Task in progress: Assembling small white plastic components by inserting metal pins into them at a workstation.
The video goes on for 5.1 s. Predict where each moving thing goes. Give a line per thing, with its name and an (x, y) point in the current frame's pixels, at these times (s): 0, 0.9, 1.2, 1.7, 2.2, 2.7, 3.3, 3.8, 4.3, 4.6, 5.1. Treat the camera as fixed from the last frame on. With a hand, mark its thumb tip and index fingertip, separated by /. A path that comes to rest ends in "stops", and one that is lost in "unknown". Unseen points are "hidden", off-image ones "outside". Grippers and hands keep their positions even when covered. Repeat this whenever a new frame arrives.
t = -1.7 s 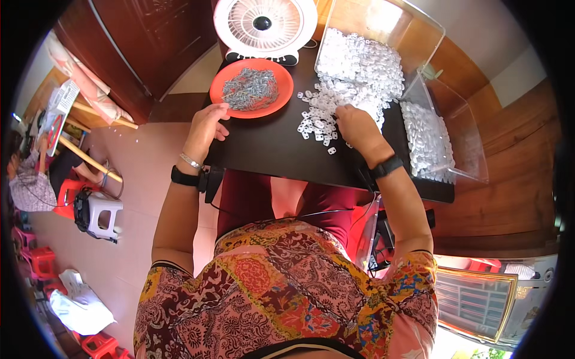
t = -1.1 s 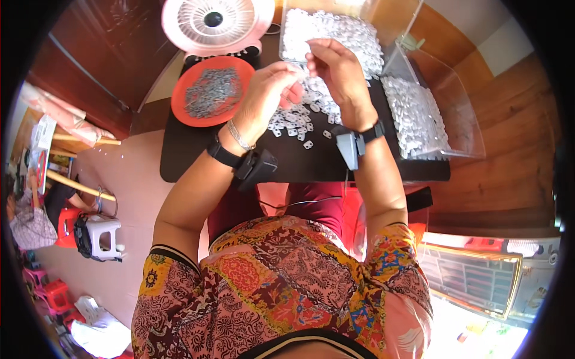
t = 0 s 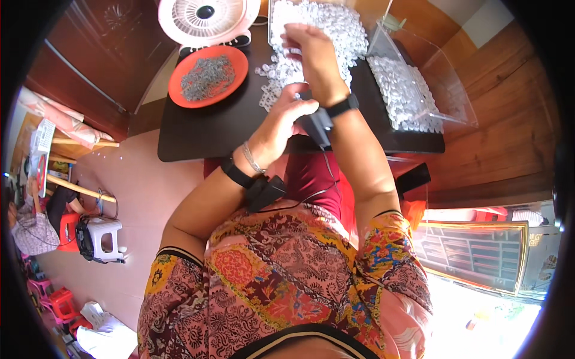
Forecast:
red plate of metal pins: (208, 76) (208, 76) (208, 76) (208, 76) (208, 76) (208, 76) (208, 76) (208, 76) (217, 84) (249, 86) (258, 85)
small white plastic piece with holes: (297, 95) (272, 63) (271, 67) (262, 64) (267, 64) (265, 64) (270, 69) (241, 45) (190, 61) (223, 59) (233, 54)
left hand: (304, 101)/(312, 92) (272, 64)/(274, 77) (271, 66)/(274, 74) (259, 61)/(262, 69) (264, 64)/(267, 75) (264, 66)/(266, 76) (266, 67)/(268, 77) (238, 44)/(242, 50) (190, 62)/(192, 64) (222, 60)/(223, 61) (236, 55)/(237, 60)
right hand: (292, 29)/(286, 30) (277, 74)/(277, 67) (275, 73)/(279, 66) (281, 100)/(280, 93) (291, 72)/(291, 68) (288, 73)/(287, 72) (299, 83)/(301, 80) (282, 89)/(281, 84) (285, 81)/(284, 76) (284, 78)/(282, 70) (274, 87)/(276, 83)

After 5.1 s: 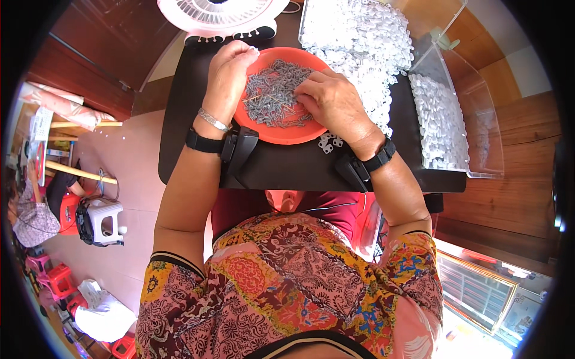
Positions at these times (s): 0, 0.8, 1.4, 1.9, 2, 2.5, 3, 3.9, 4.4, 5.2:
small white plastic piece with holes: (254, 51) (318, 102) (301, 80) (301, 82) (300, 82) (304, 86) (304, 89) (306, 90) (272, 61) (257, 47)
small metal pin: hidden hidden (314, 80) (306, 86) (305, 86) (310, 88) (309, 90) (310, 90) hidden hidden
left hand: (258, 53)/(259, 59) (315, 104)/(314, 102) (299, 80)/(300, 92) (303, 85)/(300, 96) (302, 85)/(299, 96) (306, 86)/(299, 100) (306, 93)/(298, 99) (306, 91)/(298, 105) (270, 60)/(274, 72) (253, 50)/(259, 58)
right hand: (302, 99)/(304, 94) (314, 79)/(313, 96) (320, 82)/(319, 83) (310, 90)/(312, 89) (311, 90)/(313, 88) (314, 89)/(317, 87) (314, 91)/(316, 89) (316, 89)/(321, 94) (352, 79)/(352, 76) (347, 72)/(346, 68)

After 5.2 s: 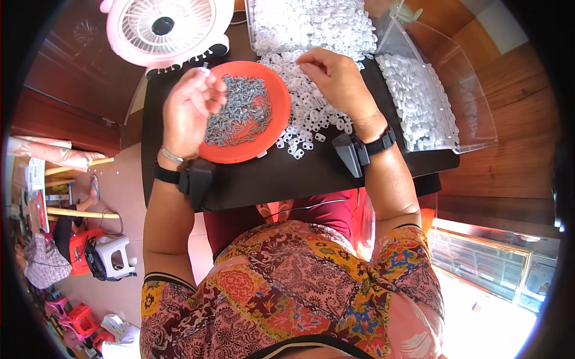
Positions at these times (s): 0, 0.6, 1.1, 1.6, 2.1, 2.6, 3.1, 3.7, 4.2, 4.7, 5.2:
small white plastic piece with holes: (204, 70) (242, 92) (250, 95) (249, 97) (253, 99) (258, 99) (257, 101) (260, 108) (259, 110) (259, 106) hidden
small white oval plastic piece: hidden (259, 95) (268, 86) (263, 89) (258, 95) (260, 98) (258, 100) (260, 103) (260, 109) (260, 105) hidden
left hand: (200, 74)/(209, 80) (236, 94)/(249, 106) (246, 97)/(254, 111) (247, 100)/(254, 113) (252, 103)/(258, 115) (251, 99)/(261, 115) (249, 96)/(264, 105) (242, 98)/(262, 104) (239, 102)/(261, 105) (244, 95)/(262, 95) (250, 101)/(265, 108)
right hand: (304, 70)/(302, 66) (271, 100)/(258, 88) (276, 89)/(268, 81) (272, 91)/(265, 81) (267, 101)/(261, 91) (263, 113)/(260, 92) (259, 116)/(255, 92) (253, 120)/(251, 96) (254, 118)/(247, 101) (255, 117)/(250, 90) (261, 117)/(256, 102)

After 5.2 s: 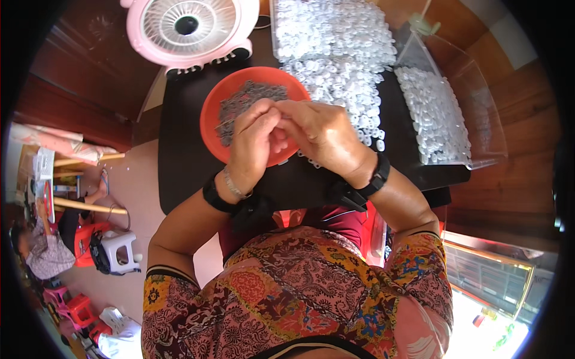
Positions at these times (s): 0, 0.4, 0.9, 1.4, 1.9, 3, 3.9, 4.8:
small white plastic piece with holes: hidden hidden hidden hidden (281, 103) (259, 95) hidden (272, 107)
left hand: (272, 108)/(286, 117) (244, 93)/(259, 95) (225, 82)/(238, 86) (229, 81)/(242, 87) (278, 107)/(282, 121) (254, 97)/(262, 103) (269, 108)/(276, 114) (270, 114)/(271, 119)
right hand: (283, 125)/(279, 110) (422, 52)/(437, 39) (331, 112)/(331, 104) (327, 87)/(327, 83) (291, 108)/(286, 105) (291, 125)/(289, 118) (284, 112)/(278, 108) (289, 103)/(289, 110)

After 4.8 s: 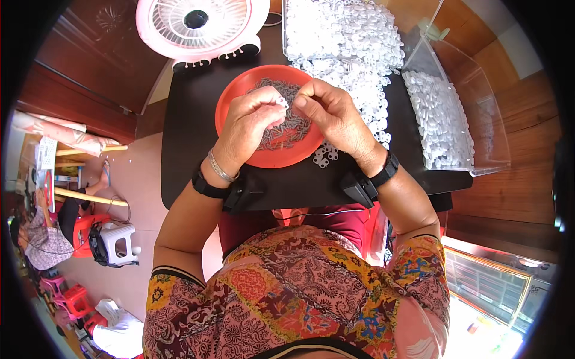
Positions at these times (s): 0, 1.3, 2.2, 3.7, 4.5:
left hand: (281, 110)/(282, 115) (291, 113)/(282, 117) (271, 95)/(273, 108) (271, 101)/(281, 115) (276, 99)/(282, 111)
right hand: (300, 100)/(300, 108) (297, 111)/(302, 111) (355, 94)/(358, 86) (309, 97)/(296, 85) (305, 100)/(303, 95)

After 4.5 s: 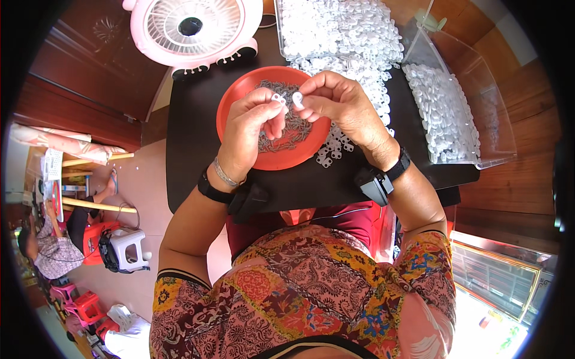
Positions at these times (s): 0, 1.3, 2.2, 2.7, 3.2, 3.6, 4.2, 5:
small white plastic piece with holes: (279, 99) (288, 107) (295, 114) (297, 116) hidden hidden hidden hidden
small white oval plastic piece: (297, 100) (292, 103) (296, 113) (299, 115) hidden hidden hidden hidden
left hand: (275, 102)/(282, 113) (287, 113)/(289, 124) (286, 106)/(300, 116) (284, 108)/(302, 117) (261, 92)/(282, 94) (249, 84)/(265, 89) (275, 97)/(283, 104) (287, 109)/(282, 120)
right hand: (305, 101)/(303, 95) (302, 108)/(298, 100) (290, 126)/(287, 100) (293, 122)/(288, 108) (446, 48)/(462, 36) (311, 111)/(310, 96) (292, 106)/(312, 109) (303, 91)/(309, 99)

